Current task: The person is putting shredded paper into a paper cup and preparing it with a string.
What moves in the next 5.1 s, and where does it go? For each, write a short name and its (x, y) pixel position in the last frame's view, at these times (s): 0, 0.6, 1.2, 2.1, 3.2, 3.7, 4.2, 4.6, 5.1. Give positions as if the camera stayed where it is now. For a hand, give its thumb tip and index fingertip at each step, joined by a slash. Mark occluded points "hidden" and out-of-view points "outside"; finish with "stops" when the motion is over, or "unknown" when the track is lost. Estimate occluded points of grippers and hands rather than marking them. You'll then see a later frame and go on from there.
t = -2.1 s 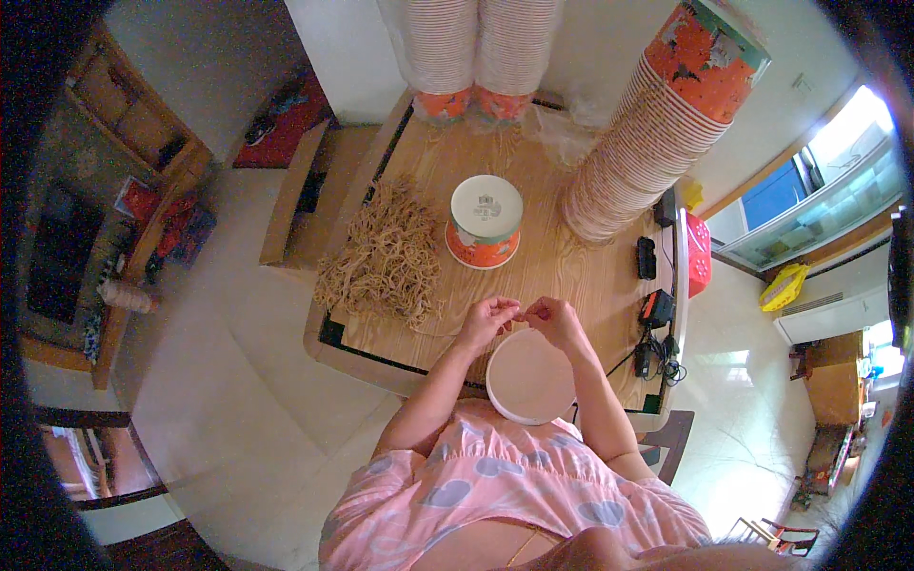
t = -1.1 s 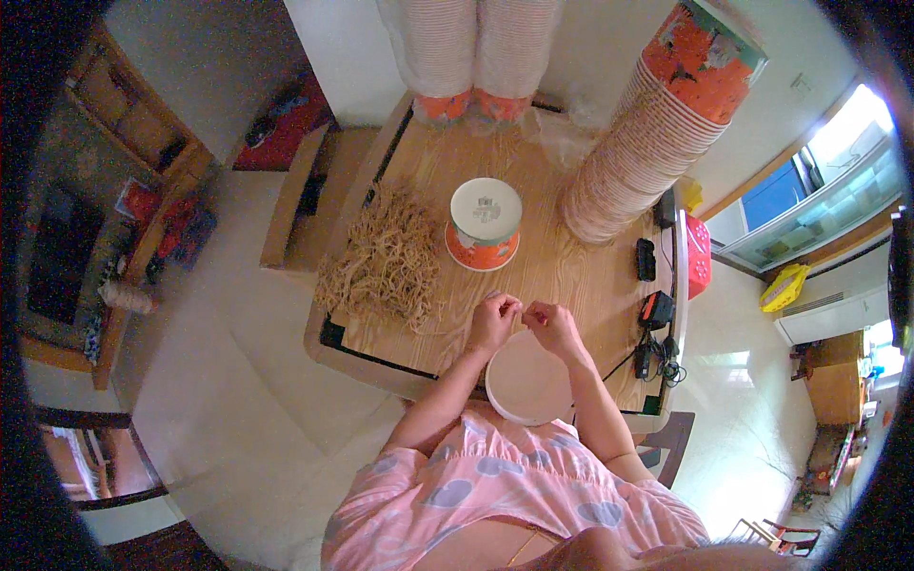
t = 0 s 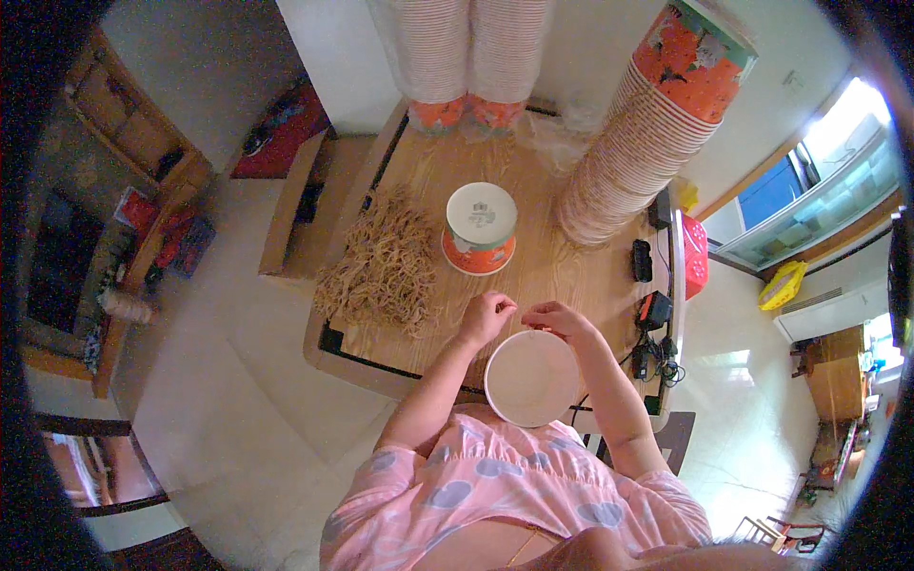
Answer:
orange and green paper cup: (533, 378) (531, 381) (530, 381) (528, 380) (534, 345) (518, 360) stops
piece of tan string: (518, 315) (524, 327) (523, 331) (521, 322) (465, 333) (505, 336) (516, 358) (512, 352) (516, 359)
left hand: (512, 306)/(510, 306) (521, 330)/(522, 327) (518, 328)/(518, 327) (518, 319)/(517, 318) (443, 334)/(442, 333) (492, 319)/(491, 315) (515, 357)/(504, 353) stops
right hand: (525, 316)/(525, 323) (530, 328)/(528, 335) (532, 338)/(532, 332) (522, 327)/(525, 333) (575, 364)/(578, 343) (521, 378)/(510, 379) (523, 344)/(517, 353) (513, 348)/(510, 351) (524, 343)/(521, 345)

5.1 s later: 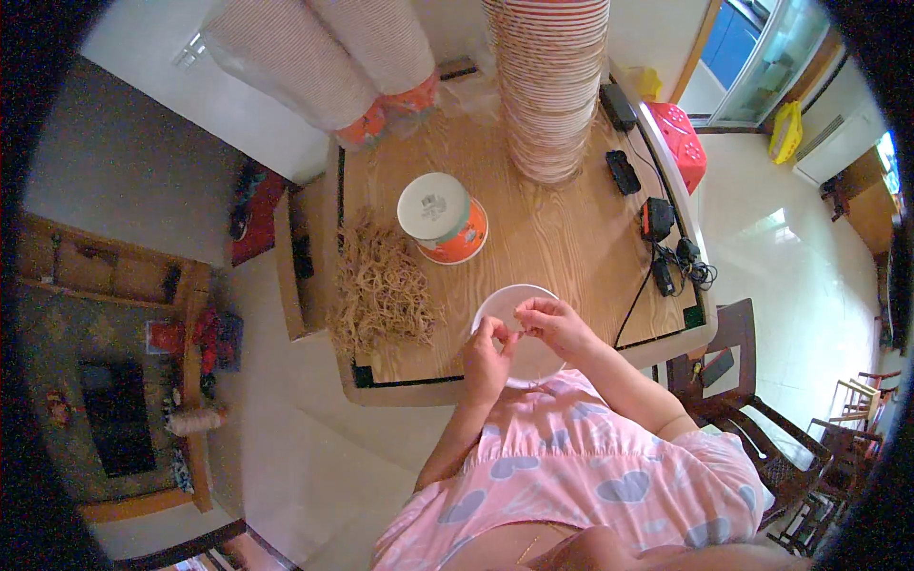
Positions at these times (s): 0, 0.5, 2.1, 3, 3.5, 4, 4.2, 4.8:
orange and green paper cup: (520, 337) (520, 334) (521, 336) (501, 349) (493, 353) stops
piece of tan string: (520, 333) (529, 321) (526, 313) (518, 307) (522, 314) (520, 313) (520, 311) (529, 309)
left hand: (517, 334)/(503, 331) (526, 349)/(517, 332) (522, 314)/(523, 307) (511, 309)/(507, 309) (511, 318)/(508, 316) (507, 319)/(504, 318) (507, 318)/(505, 316) (513, 319)/(506, 310)
right hand: (520, 315)/(519, 317) (535, 298)/(535, 298) (536, 311)/(538, 309) (542, 328)/(535, 299) (533, 321)/(533, 307) (531, 314)/(528, 313) (525, 313)/(521, 311) (536, 296)/(537, 301)

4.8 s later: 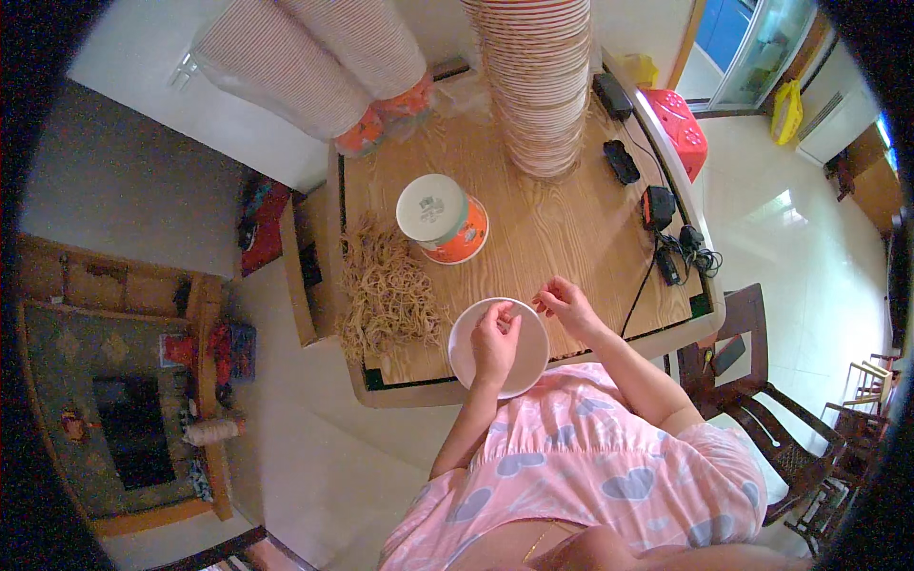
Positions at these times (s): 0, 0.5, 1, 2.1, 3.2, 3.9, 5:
orange and green paper cup: (498, 348) (502, 349) (541, 340) (565, 338) (557, 340) stops
piece of tan string: (533, 305) (525, 301) (517, 283) (531, 294) (520, 298) (524, 301) (514, 303)
left hand: (517, 316)/(510, 307) (515, 311)/(510, 297) (521, 288)/(517, 287) (524, 294)/(522, 300) (514, 306)/(513, 300) (517, 302)/(520, 300) (507, 307)/(512, 300)
right hand: (540, 292)/(541, 296) (532, 289)/(533, 289) (517, 270)/(513, 266) (521, 279)/(529, 277) (525, 286)/(523, 284) (522, 294)/(523, 292) (520, 298)/(513, 292)

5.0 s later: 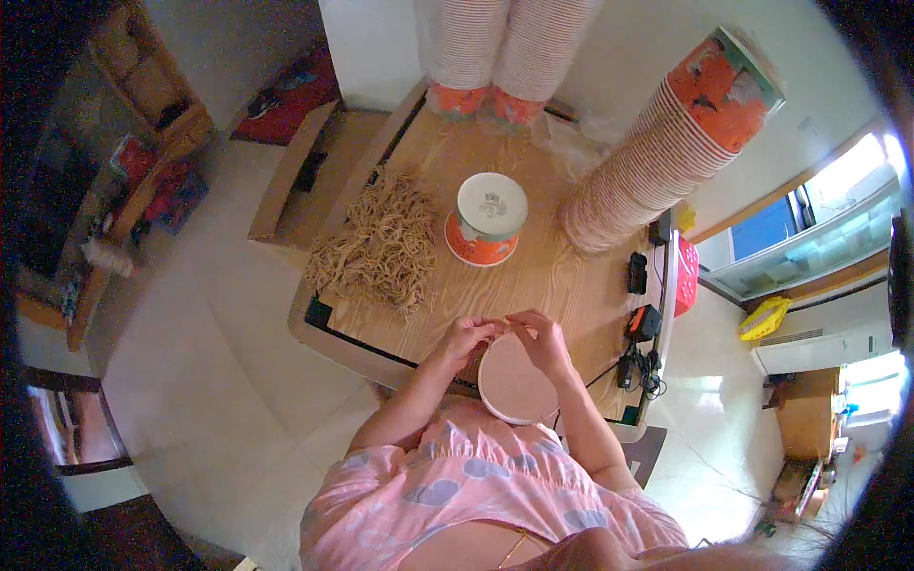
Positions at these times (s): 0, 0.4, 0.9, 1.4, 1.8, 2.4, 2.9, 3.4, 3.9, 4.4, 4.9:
right hand: (519, 326)/(515, 317) (510, 326)/(509, 324) (509, 325)/(510, 322) (507, 327)/(510, 315) (508, 326)/(511, 317) (504, 328)/(506, 321) (505, 326)/(507, 324) (501, 328)/(503, 326) (506, 317)/(509, 315) (509, 310)/(508, 309) (514, 319)/(517, 319)

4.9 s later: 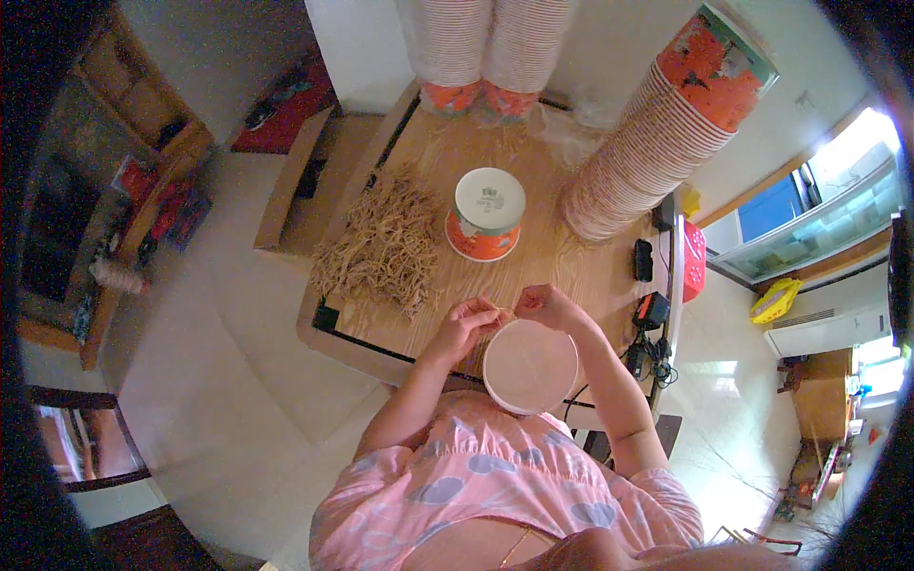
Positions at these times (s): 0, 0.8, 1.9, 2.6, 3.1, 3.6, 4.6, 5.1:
orange and green paper cup: (530, 367) (519, 373) (511, 365) (499, 377) (495, 381) (513, 372) (522, 341) (668, 238)
piece of tan string: (510, 315) (504, 336) (507, 328) (517, 331) (516, 334) hidden hidden hidden
left hand: (492, 310)/(495, 309) (507, 303)/(503, 302) (508, 303)/(504, 302) (506, 319)/(504, 320) (506, 320)/(503, 320) (487, 310)/(483, 310) (516, 351)/(526, 343) (511, 349)/(529, 334)
right hand: (519, 313)/(521, 313) (513, 312)/(511, 319) (534, 315)/(530, 319) (529, 322)/(520, 326) (527, 341)/(527, 335) (559, 348)/(560, 333) (544, 316)/(548, 290) (756, 257)/(763, 217)

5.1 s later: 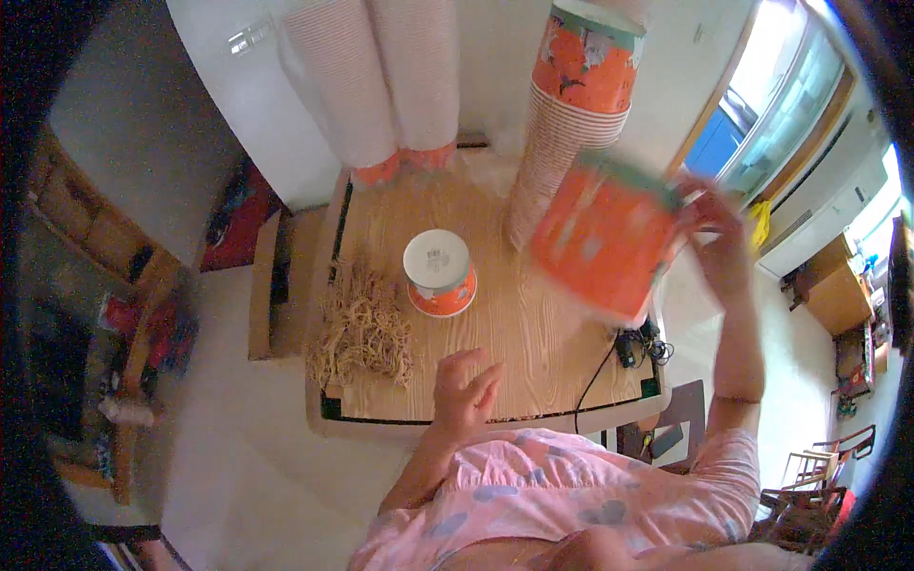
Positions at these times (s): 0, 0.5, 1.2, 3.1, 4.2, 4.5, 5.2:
orange and green paper cup: (607, 236) (617, 11) (598, 42) (601, 51) stops
orange and green paper cup: (438, 271) (438, 271) (438, 271) (465, 270) (508, 314) (542, 311) (523, 347)
orange and green paper cup: hidden hidden hidden hidden (465, 329) (496, 327) (455, 248)
left hand: (495, 384)/(504, 368) (449, 383)/(448, 370) (447, 386)/(445, 377) (446, 307)/(437, 293) (447, 324)/(459, 327) (459, 333)/(466, 333) (415, 257)/(427, 244)
right hand: (688, 221)/(679, 182) (683, 9)/outside (664, 29)/(652, 12) (511, 269)/(510, 255) (543, 332)/(556, 331) (591, 322)/(605, 322) (568, 340)/(553, 338)

